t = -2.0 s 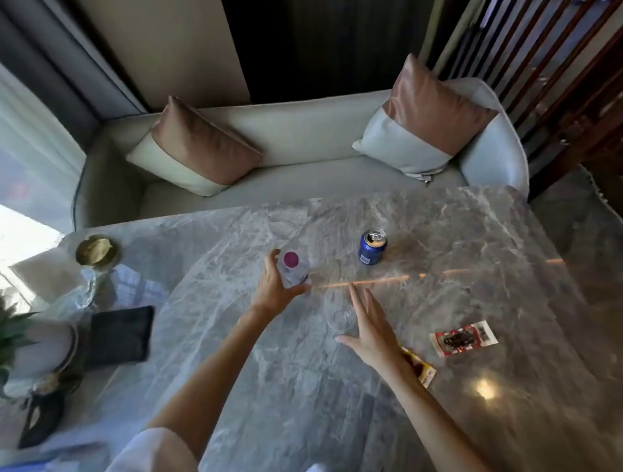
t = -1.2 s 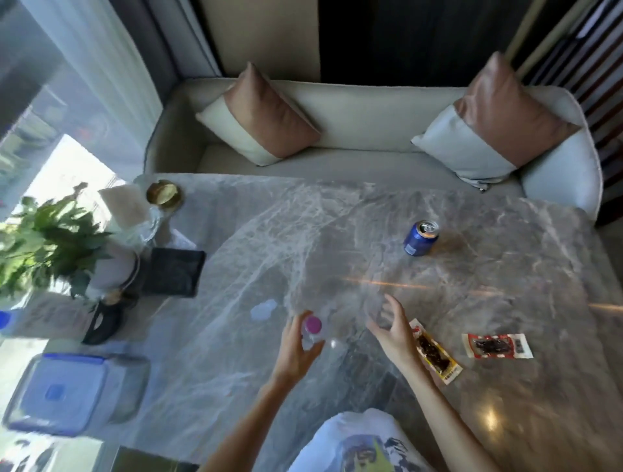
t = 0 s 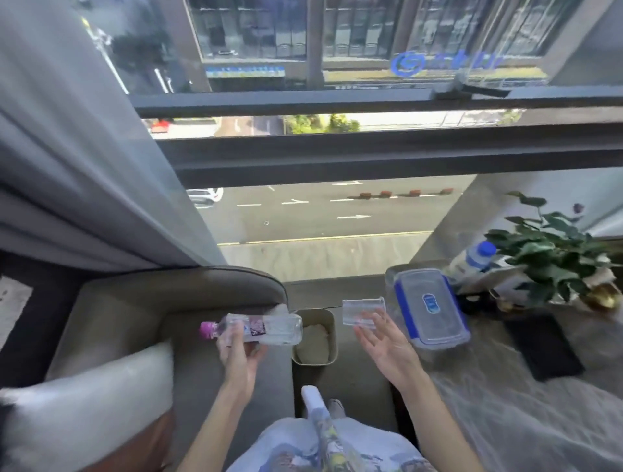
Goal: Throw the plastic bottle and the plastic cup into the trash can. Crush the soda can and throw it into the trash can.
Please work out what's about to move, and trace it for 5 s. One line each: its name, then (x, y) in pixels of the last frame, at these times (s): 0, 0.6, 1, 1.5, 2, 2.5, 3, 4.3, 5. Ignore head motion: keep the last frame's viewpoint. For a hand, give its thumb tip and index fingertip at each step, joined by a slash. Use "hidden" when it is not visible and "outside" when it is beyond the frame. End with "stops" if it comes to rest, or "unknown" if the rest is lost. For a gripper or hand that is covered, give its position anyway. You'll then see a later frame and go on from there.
clear plastic bottle with purple cap: (257, 329) (301, 347) (308, 352) (308, 344) (310, 339) stops
clear plastic cup: (363, 311) (340, 321) (327, 339) (324, 339) (315, 346) hidden hidden hidden hidden
left hand: (239, 324)/(238, 323) (294, 325)/(287, 332) (310, 334)/(304, 334) (313, 330)/(302, 331) (310, 335)/(295, 331) (299, 349)/(300, 346) (415, 392)/(414, 379) outside outside
right hand: (375, 318)/(373, 309) (345, 321)/(344, 323) (329, 338)/(338, 338) (319, 340)/(330, 330) (318, 347)/(330, 332) (324, 354)/(324, 353) (438, 422)/(438, 411) outside outside

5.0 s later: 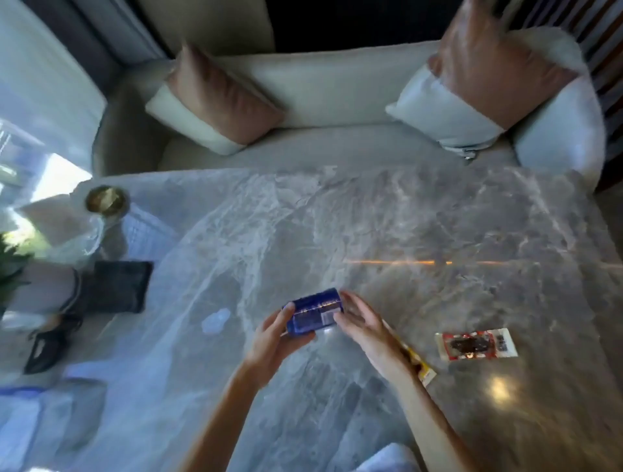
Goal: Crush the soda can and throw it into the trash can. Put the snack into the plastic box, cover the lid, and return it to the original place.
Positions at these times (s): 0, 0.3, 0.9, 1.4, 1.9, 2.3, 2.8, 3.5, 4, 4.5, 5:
blue Pepsi can: (314, 311) (192, 433) outside outside (161, 445) (165, 440) stops
left hand: (295, 309)/(304, 310) (164, 432)/(187, 419) outside outside (138, 466)/(143, 465) outside/(140, 471) outside outside (258, 469)/(268, 437) outside outside
right hand: (336, 317)/(339, 294) (206, 434)/(215, 394) outside outside (135, 466)/(147, 448) (150, 469)/(149, 459) outside outside outside (37, 433)/(52, 416) outside

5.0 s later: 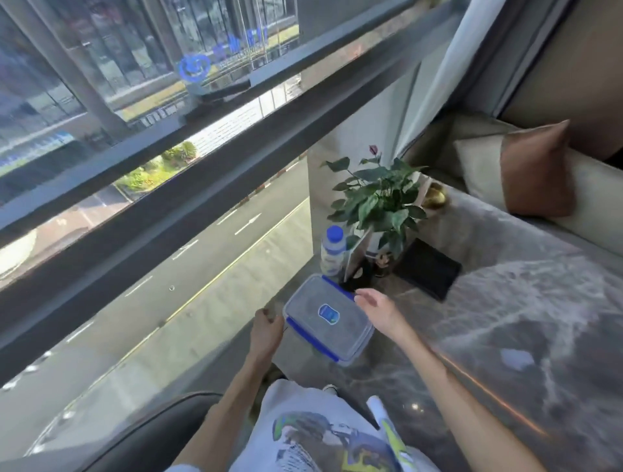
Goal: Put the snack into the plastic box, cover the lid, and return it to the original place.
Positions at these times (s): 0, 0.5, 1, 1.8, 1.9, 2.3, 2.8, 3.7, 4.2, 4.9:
clear plastic box with blue latches: (328, 320) (340, 333) (510, 438) outside outside outside outside outside outside outside
clear box lid with blue label: (328, 314) (339, 327) (512, 431) outside outside outside outside outside outside outside
left hand: (285, 312)/(273, 316) (320, 341)/(319, 341) (504, 425)/(496, 410) outside outside outside outside outside outside outside
right hand: (355, 299)/(355, 294) (366, 323)/(372, 315) outside outside outside outside outside outside outside outside

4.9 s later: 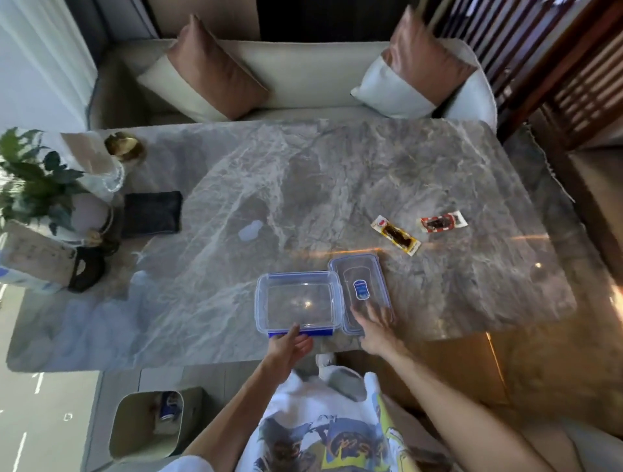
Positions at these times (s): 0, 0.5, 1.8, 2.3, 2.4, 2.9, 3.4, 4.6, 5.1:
yellow snack packet: (395, 235) (395, 235) (446, 226) (445, 220) (446, 222) (443, 225) (450, 266) (354, 275) (296, 303)
red snack packet: (443, 223) (443, 223) (443, 223) (446, 219) (446, 219) (449, 215) (452, 261) hidden hidden
left hand: (299, 330)/(303, 336) (332, 280)/(339, 284) (432, 217)/(422, 217) (432, 216)/(425, 220) (431, 219)/(430, 221) (433, 225)/(421, 217) (434, 265)/(431, 264) (355, 272)/(352, 275) (278, 300)/(276, 301)
right hand: (366, 337)/(353, 305) (396, 267)/(392, 265) (470, 228)/(468, 225) (469, 216)/(468, 211) (470, 219)/(468, 214) (468, 223)/(463, 219) (477, 258)/(474, 256) (361, 268)/(354, 273) (313, 298)/(310, 294)

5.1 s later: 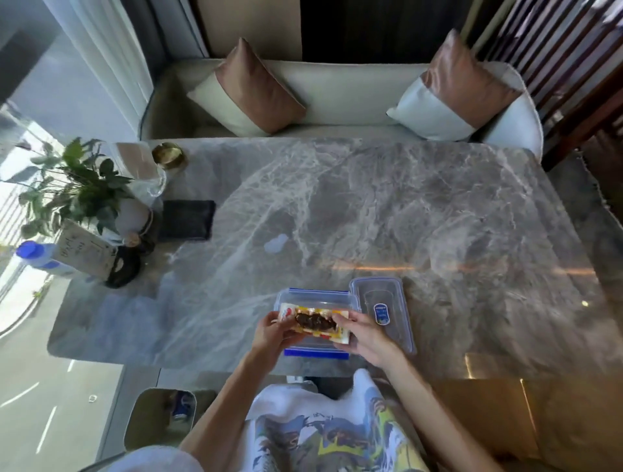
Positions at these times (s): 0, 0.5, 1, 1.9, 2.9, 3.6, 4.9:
left hand: (296, 317)/(294, 318) (298, 310)/(299, 314) (297, 311)/(298, 314) (301, 320)/(303, 322) (292, 324)/(296, 314) (296, 329)/(300, 300) (372, 281)/(370, 277)
right hand: (331, 320)/(329, 316) (342, 324)/(342, 309) (340, 319)/(346, 299) (339, 324)/(341, 301) (341, 323)/(333, 311) (344, 326)/(332, 302) (411, 352)/(401, 357)

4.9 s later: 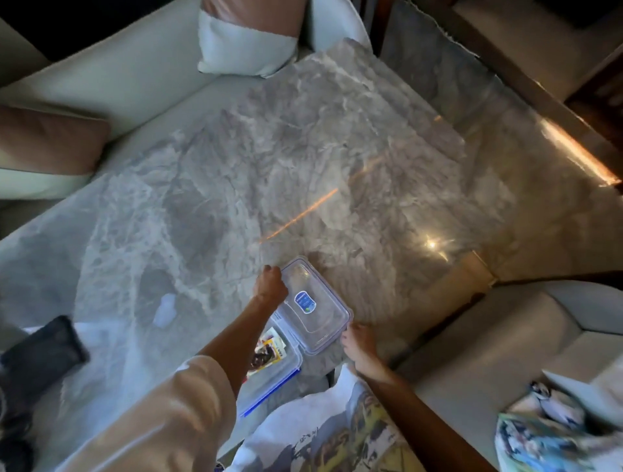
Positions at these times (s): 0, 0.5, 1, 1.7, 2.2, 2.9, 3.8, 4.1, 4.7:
clear box lid with blue label: (306, 303) (283, 270) (229, 365) (245, 366) (246, 366) (248, 366) (250, 364) (249, 364) (246, 366)
yellow snack packet: (264, 354) (264, 354) (264, 354) (264, 354) (264, 354) (264, 354) (258, 359) (256, 360) (249, 367)
left hand: (278, 285)/(275, 279) (247, 261)/(232, 262) (190, 393)/(185, 404) (208, 394)/(201, 401) (211, 394)/(201, 399) (212, 394)/(204, 400) (226, 349)/(228, 326) (224, 347)/(226, 326) (254, 430)/(234, 390)
right hand: (350, 325)/(347, 330) (323, 279)/(323, 263) (261, 344)/(258, 316) (279, 347)/(273, 318) (279, 343)/(275, 315) (279, 342)/(280, 315) (265, 358)/(288, 324) (260, 359)/(288, 322) (258, 360)/(286, 349)

